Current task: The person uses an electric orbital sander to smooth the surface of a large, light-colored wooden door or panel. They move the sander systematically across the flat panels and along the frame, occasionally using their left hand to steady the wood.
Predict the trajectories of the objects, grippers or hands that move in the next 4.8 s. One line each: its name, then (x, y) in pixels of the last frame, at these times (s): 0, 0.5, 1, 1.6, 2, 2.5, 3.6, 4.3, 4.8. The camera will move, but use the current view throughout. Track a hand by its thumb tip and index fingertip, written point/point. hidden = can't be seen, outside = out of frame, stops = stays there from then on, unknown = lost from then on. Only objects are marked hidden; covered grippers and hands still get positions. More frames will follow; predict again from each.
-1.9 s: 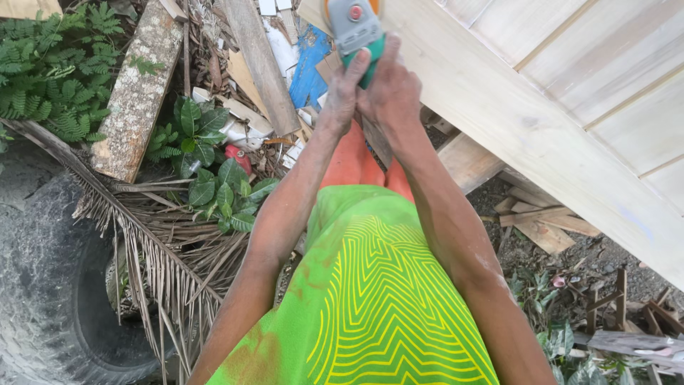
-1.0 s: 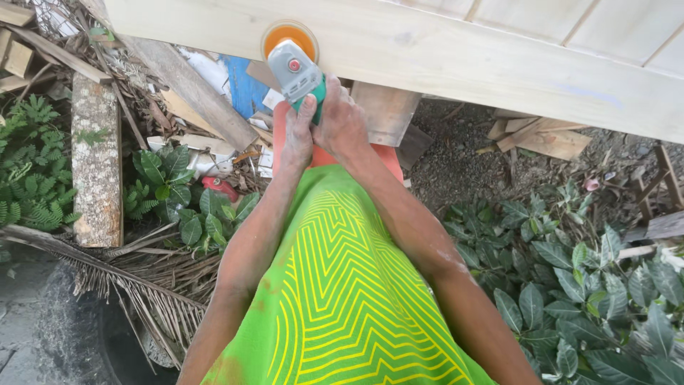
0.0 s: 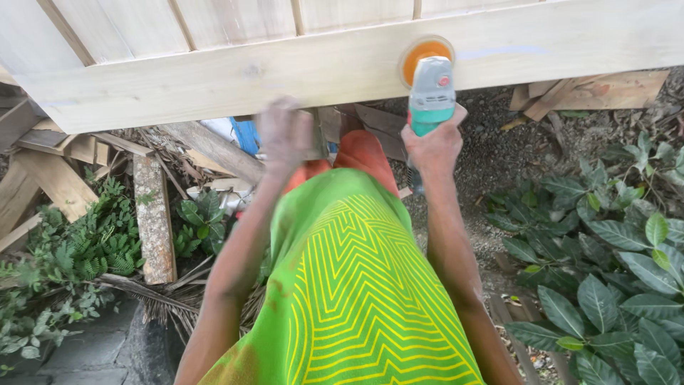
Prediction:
teal and gray corded sander with orange disc: (432, 101) (343, 105) (548, 92) (332, 94) (469, 51) (416, 54) (602, 68) (583, 90) (357, 109)
left hand: (305, 115)/(296, 104) (227, 78)/(173, 64) (402, 89)/(398, 48) (257, 93)/(203, 53) (200, 77)/(131, 54) (303, 77)/(266, 31) (394, 91)/(361, 51) (544, 128)/(524, 114) (374, 126)/(378, 121)
right hand: (408, 123)/(447, 104) (341, 135)/(370, 101) (514, 109)/(558, 100) (333, 126)/(360, 92) (445, 74)/(486, 62) (402, 85)/(438, 62) (571, 91)/(619, 74) (548, 110)/(608, 90) (369, 130)/(385, 104)

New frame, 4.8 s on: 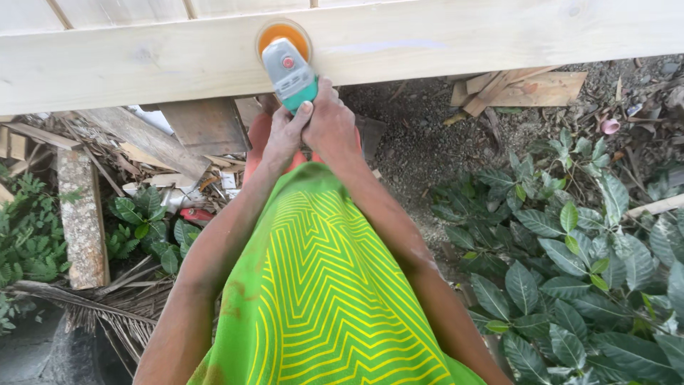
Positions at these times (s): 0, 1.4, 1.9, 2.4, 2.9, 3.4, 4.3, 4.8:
teal and gray corded sander with orange disc: (293, 82) (426, 79) (571, 80) (452, 92) (256, 85) (324, 130) outside outside
left hand: (311, 103)/(319, 99) (435, 108)/(426, 99) (450, 99)/(460, 66) (269, 86)/(229, 39) (120, 44)/(48, 9) (260, 117)/(247, 92) (157, 38)/(162, 28) outside
right hand: (307, 108)/(325, 79) (407, 96)/(446, 79) (531, 97)/(579, 79) (420, 120)/(475, 100) (258, 121)/(287, 77) (303, 152)/(340, 118) outside outside

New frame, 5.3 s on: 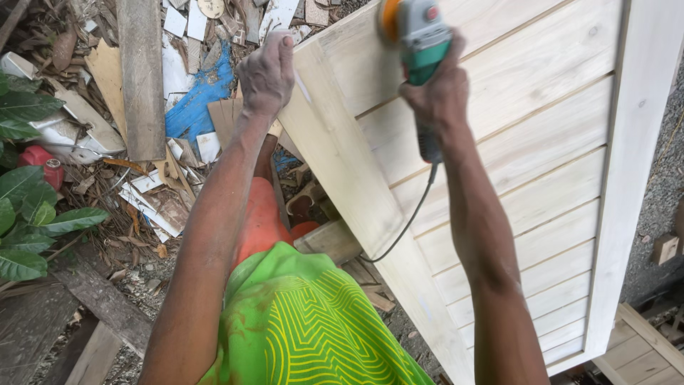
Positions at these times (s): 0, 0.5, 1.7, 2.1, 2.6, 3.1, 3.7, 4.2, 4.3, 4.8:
teal and gray corded sander with orange disc: (425, 45) (430, 43) (456, 35) (377, 93) (587, 22) (564, 46) (360, 116) (416, 80) (378, 107) (528, 95)
left hand: (285, 38)/(287, 43) (295, 45)/(293, 45) (303, 44)/(299, 49) (300, 43)/(303, 47) (314, 50)/(306, 53) (305, 43)/(296, 50) (301, 45)/(294, 52) (305, 37)/(292, 46) (317, 40)/(301, 45) (449, 20)/(426, 23)
right hand: (407, 85)/(449, 32) (414, 84)/(457, 29) (435, 75)/(484, 24) (381, 127)/(406, 73) (556, 49)/(623, 10) (547, 53)/(585, 28) (367, 145)/(390, 98) (404, 111)/(443, 73) (378, 134)/(407, 95) (503, 122)/(556, 93)

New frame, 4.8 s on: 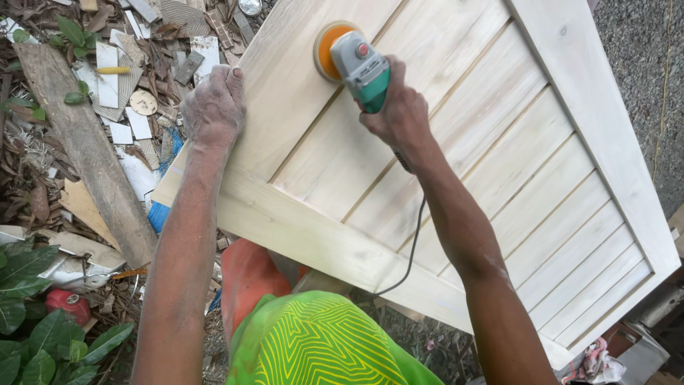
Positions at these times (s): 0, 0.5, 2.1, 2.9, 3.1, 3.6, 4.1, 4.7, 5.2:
teal and gray corded sander with orange disc: (367, 75) (483, 20) (480, 345) (486, 375) outside outside outside outside outside
left hand: (238, 66)/(228, 76) (256, 51)/(243, 67) (157, 134)/(105, 107) (302, 279)/(272, 262) (305, 282)/(272, 266) (336, 281)/(299, 276) (452, 304)/(438, 278) (526, 336)/(513, 341) (425, 335)/(419, 335)
right hand: (364, 111)/(390, 57) (437, 26)/outside (468, 345)/(472, 321) (490, 383)/(479, 363) outside outside outside outside outside

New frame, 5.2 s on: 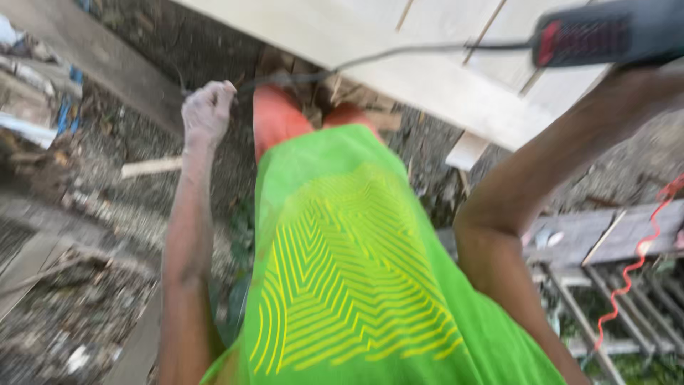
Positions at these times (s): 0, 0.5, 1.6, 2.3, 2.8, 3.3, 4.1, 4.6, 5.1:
teal and gray corded sander with orange disc: (641, 30) outside outside outside outside outside outside outside outside
left hand: (228, 87)/(231, 98) (361, 54)/(343, 22) outside outside outside outside outside (429, 27)/(407, 39) outside/(344, 1)
right hand: outside outside outside outside outside outside outside (413, 19)/outside outside

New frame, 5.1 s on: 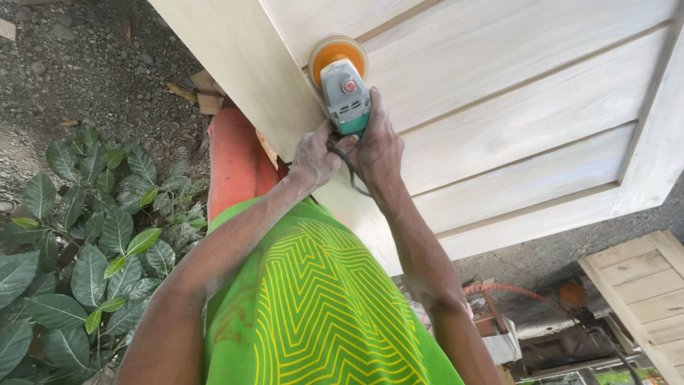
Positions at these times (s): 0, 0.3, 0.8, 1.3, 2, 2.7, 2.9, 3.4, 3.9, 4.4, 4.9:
teal and gray corded sander with orange disc: (348, 105) (470, 70) (450, 90) outside (677, 6) (549, 88) (482, 117) outside (527, 88) (621, 62) (410, 105)
left hand: (355, 139)/(343, 129) (455, 110)/(436, 101) (448, 124)/(437, 117) (662, 24)/(617, 33) outside/(659, 22) (536, 123)/(519, 120) (487, 146)/(473, 138) outside/(648, 80) (525, 122)/(506, 122) (617, 80)/(588, 76) (403, 135)/(397, 135)
right hand: (343, 134)/(380, 88) (449, 101)/(503, 62) (438, 124)/(494, 72) (633, 21)/outside (648, 9)/outside (532, 112)/(591, 83) (469, 150)/(525, 102) (662, 65)/outside (527, 114)/(582, 76) (600, 81)/(666, 57) (406, 132)/(449, 93)

